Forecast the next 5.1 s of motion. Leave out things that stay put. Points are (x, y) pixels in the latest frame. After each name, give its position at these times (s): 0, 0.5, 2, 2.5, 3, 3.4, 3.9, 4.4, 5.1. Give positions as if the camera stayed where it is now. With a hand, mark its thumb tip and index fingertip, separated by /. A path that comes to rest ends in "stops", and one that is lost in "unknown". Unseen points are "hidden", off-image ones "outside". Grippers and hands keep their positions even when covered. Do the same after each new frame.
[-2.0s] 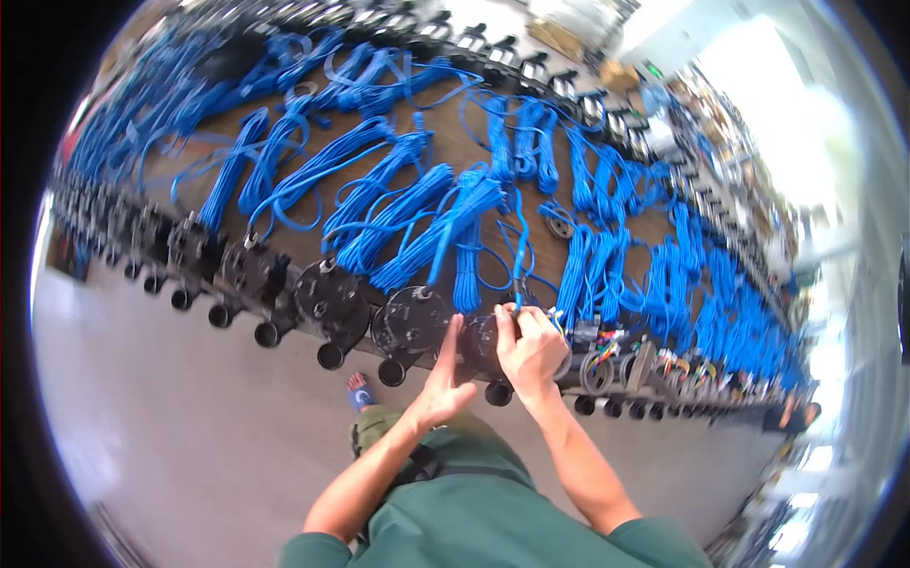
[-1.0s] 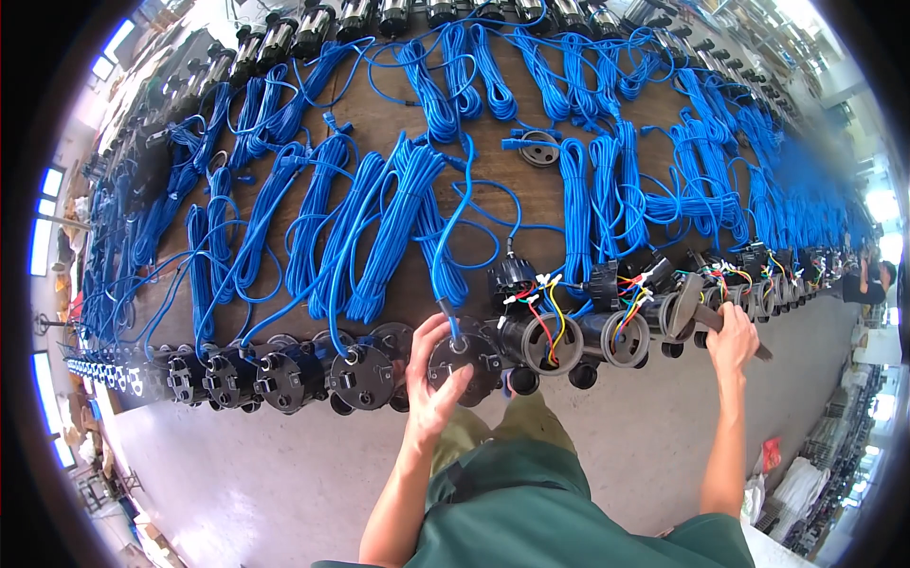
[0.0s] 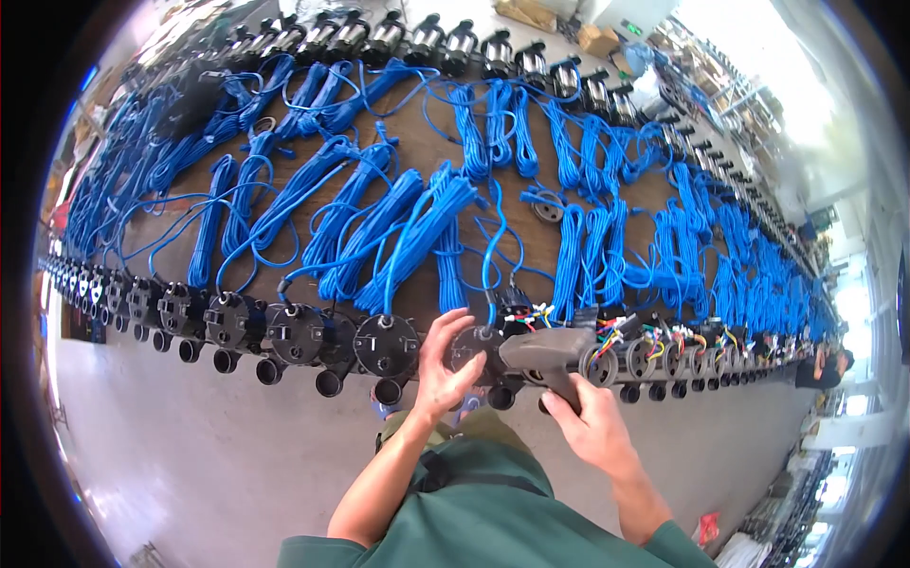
steel hammer with dark handle: (550, 358) (570, 353) (552, 397) (491, 450) (501, 461) (545, 433) (483, 366) (673, 368) (682, 356)
black pump cap with blue cable: (478, 355) (479, 354) (446, 374) (450, 380) (453, 376) (453, 379) (471, 356) stops
black pump cap with blue cable: (515, 302) (515, 302) (515, 302) (515, 302) (515, 302) (515, 302) (515, 302) (515, 302) (496, 302)
left hand: (485, 362)/(471, 319) (499, 379)/(470, 319) (464, 412)/(447, 393) (462, 407)/(453, 387) (465, 409)/(457, 385) (460, 401)/(452, 390) (475, 405)/(453, 405) (558, 367)/(551, 367) (496, 294)/(500, 277)
right hand: (544, 396)/(553, 393) (553, 394)/(553, 379) (541, 422)/(543, 432) (503, 454)/(517, 449) (514, 464)/(519, 457) (545, 438)/(544, 422) (492, 391)/(498, 403) (671, 384)/(679, 384) (693, 359)/(708, 349)

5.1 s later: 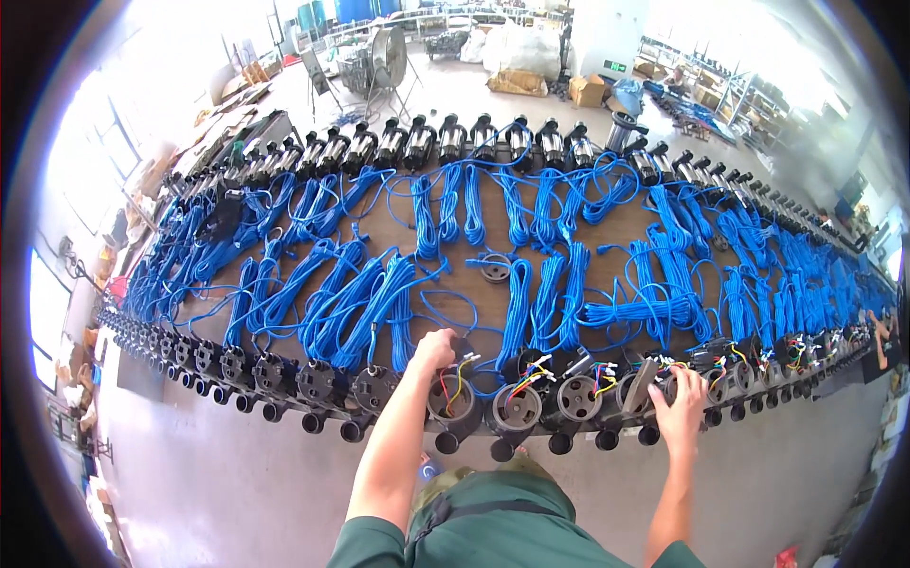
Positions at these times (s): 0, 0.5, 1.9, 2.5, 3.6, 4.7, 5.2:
black pump cap with blue cable: (445, 358) (486, 345) (479, 369) (484, 371) (480, 381) (448, 391) (443, 400)
left hand: (448, 352)/(455, 337) (470, 351)/(488, 351) (470, 397)/(457, 381) (473, 407)/(457, 385) (473, 425)/(467, 408) (450, 387)/(446, 366) (461, 436)/(428, 383)
right hand: (655, 387)/(673, 372) (490, 304)/(470, 321) (479, 331)/(482, 344) (494, 334)/(492, 347) (487, 338)/(495, 346) (438, 370)/(449, 368) (441, 378)/(441, 369)

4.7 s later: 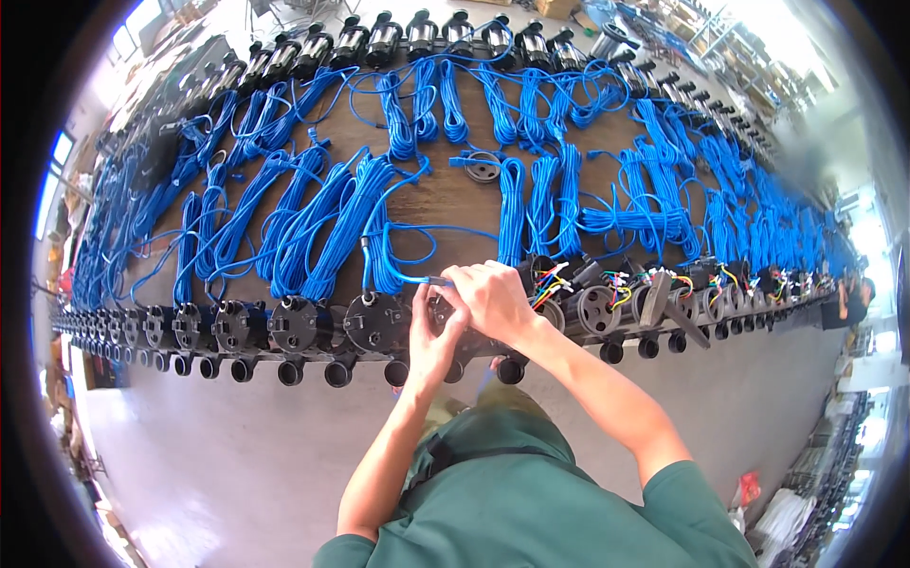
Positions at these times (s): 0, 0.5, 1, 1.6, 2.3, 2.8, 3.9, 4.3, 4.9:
steel hammer with dark handle: (663, 302) (663, 302) (663, 302) (663, 302) (666, 311) (543, 339) (514, 288) (517, 292) (555, 291)
black pump cap with blue cable: (458, 315) (450, 328) (446, 339) (459, 328) (461, 331) (460, 331) (473, 319) stops
left hand: (456, 309)/(444, 284) (473, 365)/(423, 307) (477, 341)/(447, 320) (464, 323)/(447, 297) (463, 329)/(444, 301) (464, 332)/(445, 302) (495, 341)/(455, 286) (493, 339)/(453, 287) (498, 342)/(462, 288)
right hand: (443, 291)/(455, 286) (448, 300)/(447, 288) (440, 314)/(438, 298) (645, 257)/(637, 244) (673, 339)/(684, 342) (541, 368)/(553, 353) (523, 337)/(530, 327) (525, 336)/(540, 329) (549, 329)/(564, 324)

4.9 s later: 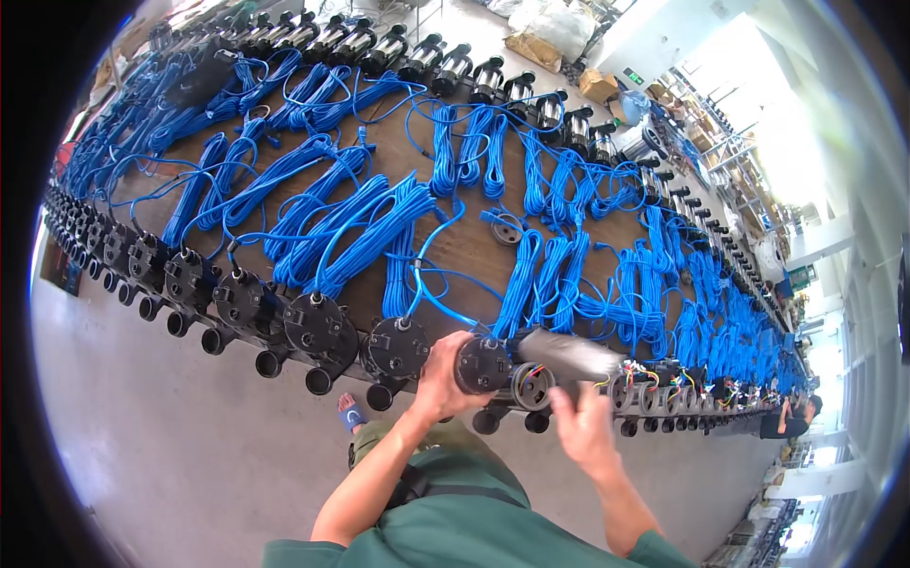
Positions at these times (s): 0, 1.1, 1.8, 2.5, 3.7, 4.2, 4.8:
steel hammer with dark handle: (569, 361) (565, 360) (652, 353) (532, 371) (497, 454) (532, 402) (561, 394)
black pump cap with blue cable: (482, 364) (466, 367) (469, 367) (452, 363) (435, 395) stops
left hand: (491, 393)/(475, 336) (482, 394)/(461, 338) (482, 392)/(460, 335) (478, 389)/(452, 330) (445, 420)/(444, 403) (446, 420)/(444, 402) (455, 421)/(445, 400)
right hand: (552, 391)/(561, 390) (527, 407)/(541, 405) (560, 392)/(565, 381) (489, 396)/(503, 395) (492, 461)/(505, 461) (504, 446)/(509, 460) (521, 440)/(529, 460)

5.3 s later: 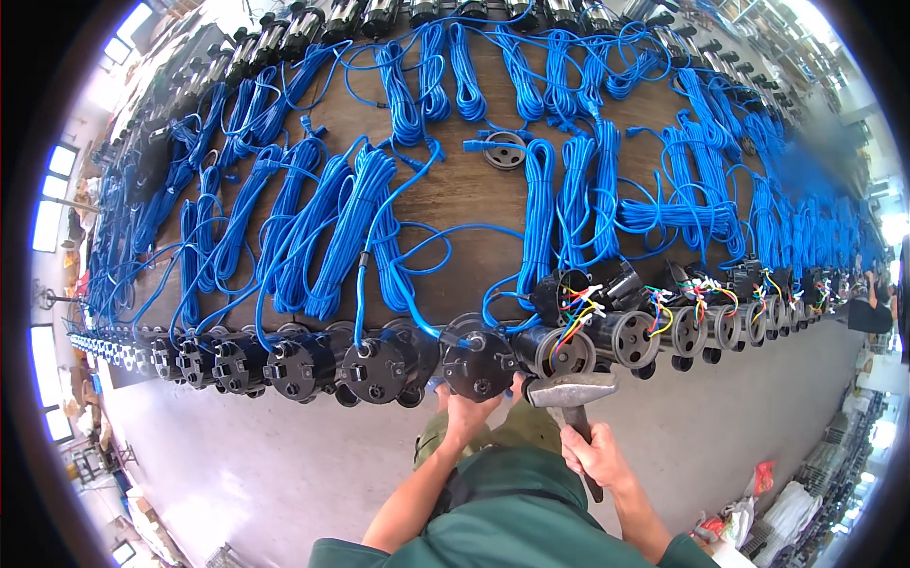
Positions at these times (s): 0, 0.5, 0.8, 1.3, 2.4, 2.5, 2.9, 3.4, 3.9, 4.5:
steel hammer with dark handle: (572, 396) (588, 379) (584, 372) (541, 388) (516, 363) (518, 356) (520, 363) (632, 417) (588, 415) (540, 454)
black pump cap with blue cable: (478, 365) (478, 361) (476, 361) (488, 348) (497, 344) (498, 345) (497, 351) (481, 353) (485, 365) (477, 365)
left hand: (503, 392)/(485, 368) (477, 424)/(434, 371) (515, 394)/(434, 320) (511, 378)/(463, 321) (519, 375)/(471, 324) (521, 379)/(471, 324) (522, 384)/(469, 326) (505, 375)/(441, 332) (502, 386)/(485, 368) (503, 396)/(489, 380)
right hand: (561, 431)/(572, 451) (584, 414)/(585, 431) (580, 412)/(581, 427) (526, 446)/(539, 425) (512, 430)/(531, 428) (517, 422)/(528, 433) (506, 419)/(522, 428) (585, 449)/(591, 446) (564, 434)/(568, 434) (544, 457)/(552, 448)

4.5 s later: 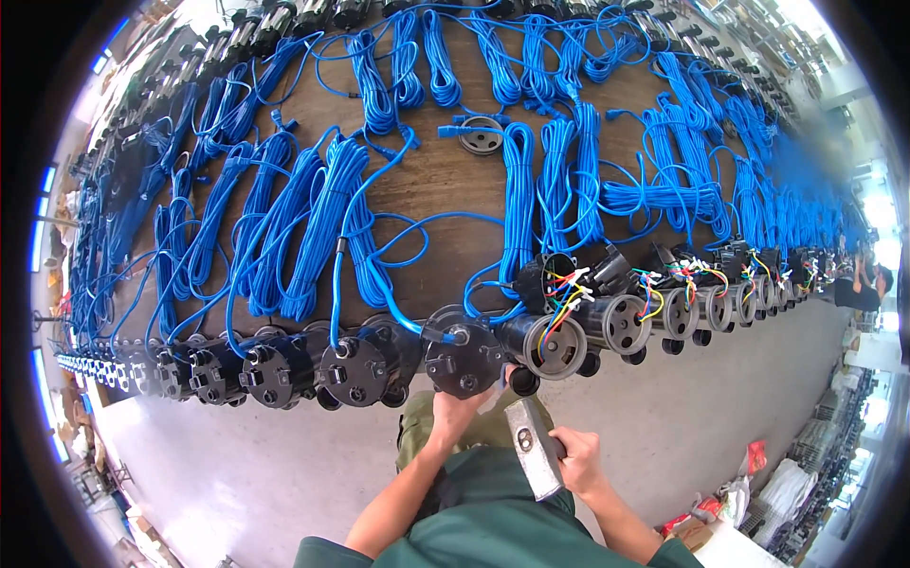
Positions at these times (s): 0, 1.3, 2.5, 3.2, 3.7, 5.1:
steel hammer with dark handle: (536, 447) (694, 297) (694, 297) (694, 297) (694, 297) (684, 351)
black pump cap with blue cable: (542, 283) (570, 269) (582, 304) (567, 326) (558, 338) (551, 356)
left hand: (492, 389)/(476, 373) (567, 258)/(553, 245) (563, 329)/(531, 305) (564, 358)/(522, 300) (571, 358)/(527, 312) (565, 357)/(535, 316)
right hand: (541, 450)/(549, 441) (651, 236)/(607, 242) (584, 249)/(578, 264) (580, 281)/(571, 291) (558, 312)/(554, 313) (674, 374)/(676, 375)

